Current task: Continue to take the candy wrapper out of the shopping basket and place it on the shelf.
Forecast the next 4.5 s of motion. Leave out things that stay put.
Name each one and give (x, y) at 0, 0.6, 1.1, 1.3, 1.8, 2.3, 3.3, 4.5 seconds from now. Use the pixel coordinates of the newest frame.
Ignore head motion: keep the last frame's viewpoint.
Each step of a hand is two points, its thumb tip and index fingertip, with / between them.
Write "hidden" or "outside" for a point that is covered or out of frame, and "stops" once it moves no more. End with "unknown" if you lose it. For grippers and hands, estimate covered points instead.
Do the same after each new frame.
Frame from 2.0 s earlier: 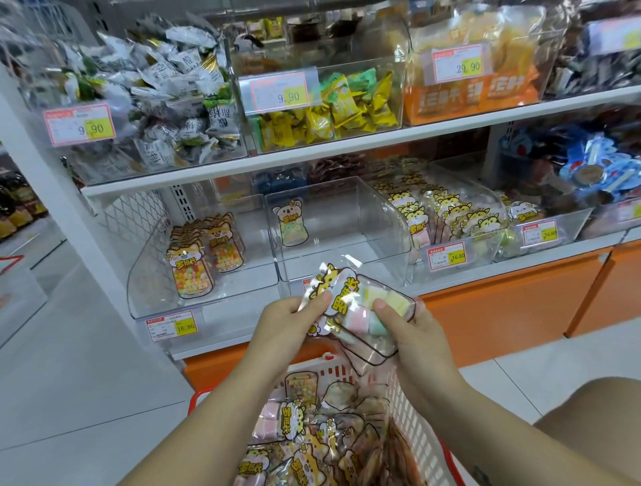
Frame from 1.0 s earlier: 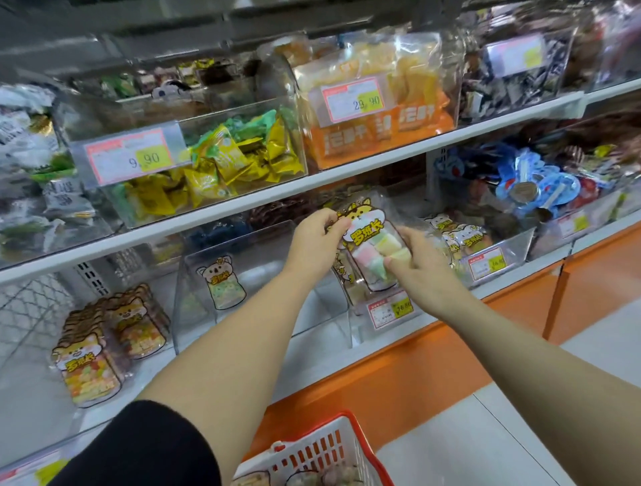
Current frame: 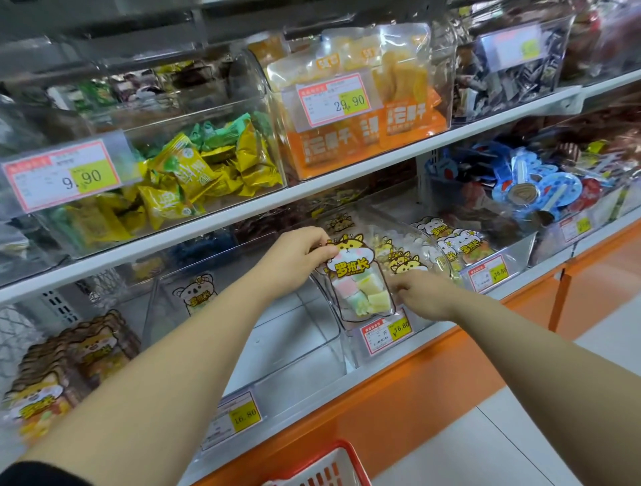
pastel marshmallow packets: (357, 280) (351, 272) (363, 290) (360, 298) (362, 300) (358, 306) (360, 311) (357, 303)
left hand: (336, 250)/(323, 260) (327, 248)/(315, 257) (356, 272)/(335, 273) (355, 306)/(341, 298) (352, 296)/(341, 296) (316, 262)/(307, 258) (323, 274)/(329, 277) (330, 257)/(327, 267)
right hand: (405, 290)/(389, 302) (382, 255)/(384, 259) (369, 303)/(386, 311) (368, 290)/(384, 289) (367, 311)/(385, 327) (361, 287)/(375, 285) (363, 310)/(354, 280) (356, 317)/(361, 329)

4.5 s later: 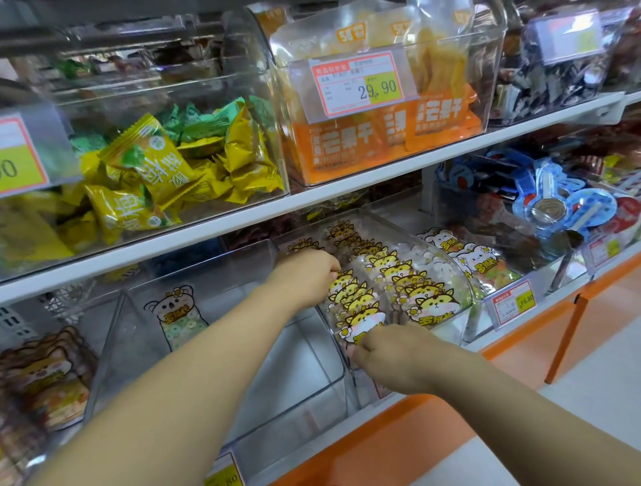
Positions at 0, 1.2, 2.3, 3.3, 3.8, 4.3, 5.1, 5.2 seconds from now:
left hand: (330, 273)/(326, 283) (367, 340)/(336, 259) outside outside outside outside outside outside
right hand: (361, 347)/(366, 361) (413, 315)/(436, 339) outside outside outside outside outside outside

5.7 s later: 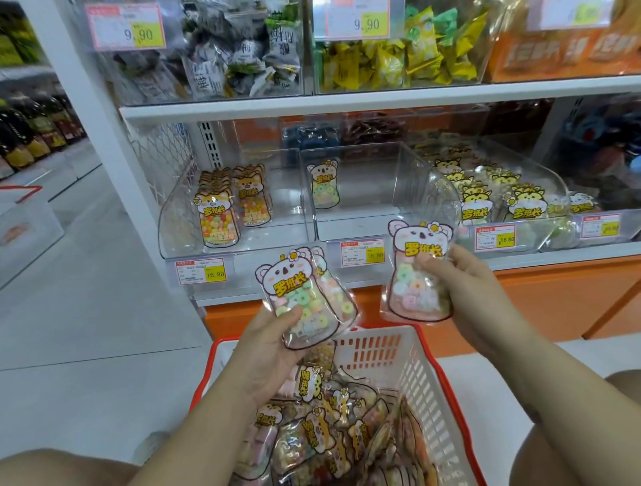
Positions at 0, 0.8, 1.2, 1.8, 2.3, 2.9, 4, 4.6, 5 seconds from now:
koala ring candy packets: (309, 298) (370, 292) (371, 187) (331, 189) (327, 195) stops
left hand: (308, 318)/(310, 299) (383, 301)/(346, 249) (346, 202)/(325, 167) (313, 175)/(304, 163) (310, 175)/(305, 162) (311, 174)/(306, 161) (312, 181)/(307, 168) (315, 361)/(325, 354) (304, 445)/(310, 410)
right hand: (408, 268)/(405, 260) (357, 305)/(352, 284) (361, 200)/(369, 184) (325, 206)/(328, 189) (330, 218)/(332, 201) (318, 211)/(330, 207) (340, 208)/(358, 181) (365, 375)/(358, 370) (418, 426)/(382, 398)

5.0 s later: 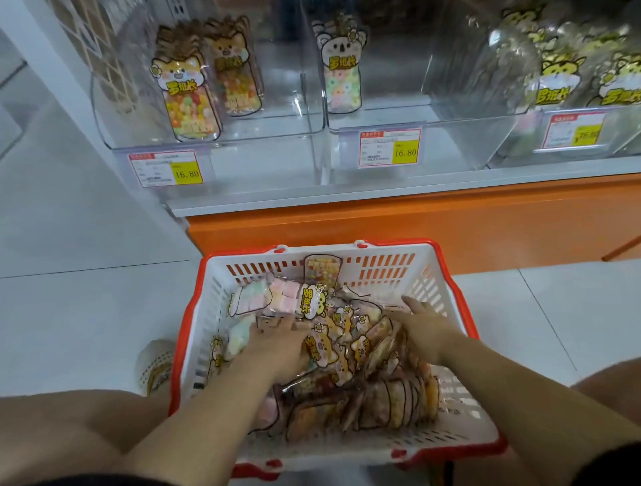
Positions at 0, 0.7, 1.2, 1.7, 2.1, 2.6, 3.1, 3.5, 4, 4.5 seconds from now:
orange dog jelly bean packets: (351, 319) (365, 304) (319, 275) (310, 314) (301, 304) (357, 279) (348, 265) (329, 262) (263, 117) (266, 74)
left hand: (306, 359)/(311, 326) (326, 323)/(320, 328) (301, 276)/(302, 276) (310, 309)/(305, 303) (302, 303)/(301, 294) (320, 274)/(339, 275) (316, 250)/(325, 239) (346, 238)/(328, 234) (272, 114)/(261, 75) (278, 95)/(270, 61)
right hand: (423, 343)/(387, 315) (380, 300)/(393, 314) (352, 295)/(351, 301) (386, 330)/(376, 324) (391, 294)/(391, 293) (387, 275)/(398, 291) (389, 244)/(398, 252) (343, 237)/(348, 247) (270, 102)/(282, 68) (272, 73)/(268, 43)

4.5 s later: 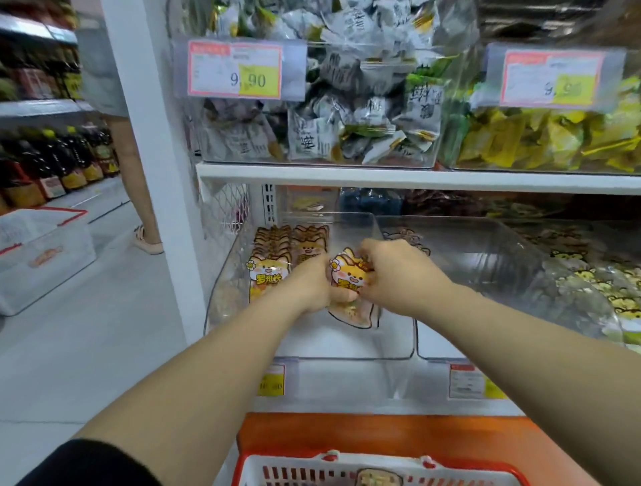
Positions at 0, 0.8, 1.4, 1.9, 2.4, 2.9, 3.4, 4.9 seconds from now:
orange dog jelly bean packets: (353, 288) (344, 264) (346, 255) (345, 254) (346, 255) (343, 269) (343, 269) (349, 255)
left hand: (357, 301)/(351, 270) (346, 304)/(346, 288) (345, 305)/(343, 282) (353, 303)/(329, 276) (350, 316)/(329, 279) (295, 283)/(298, 243) (293, 284)/(294, 240) (305, 305)/(329, 284)
right hand: (359, 289)/(357, 264) (358, 247)/(347, 237) (350, 243)/(330, 221) (350, 262)/(338, 224) (348, 264)/(325, 226) (306, 269)/(312, 219) (304, 280)/(310, 239) (355, 300)/(348, 280)

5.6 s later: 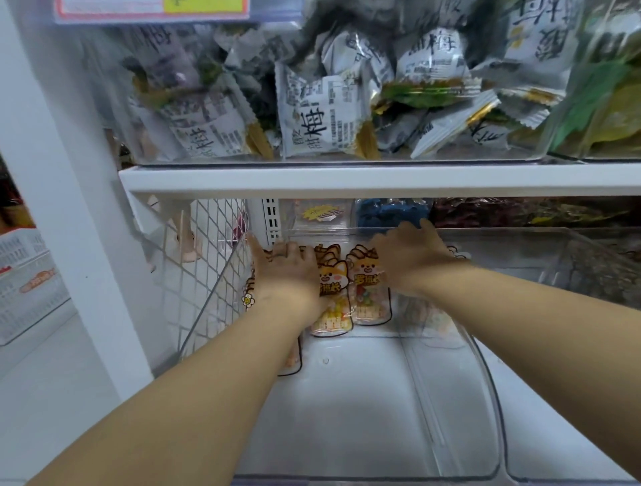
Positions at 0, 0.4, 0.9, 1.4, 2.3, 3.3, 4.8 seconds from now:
left hand: (337, 293)/(307, 239) (325, 290)/(314, 246) (308, 287)/(316, 260) (313, 290)/(340, 260) (294, 409)/(304, 363) (311, 396)/(308, 355) outside
right hand: (393, 268)/(378, 243) (378, 258)/(374, 252) (384, 266)/(385, 263) (394, 263)/(388, 268) (364, 344)/(329, 323) (376, 346)/(373, 335) outside

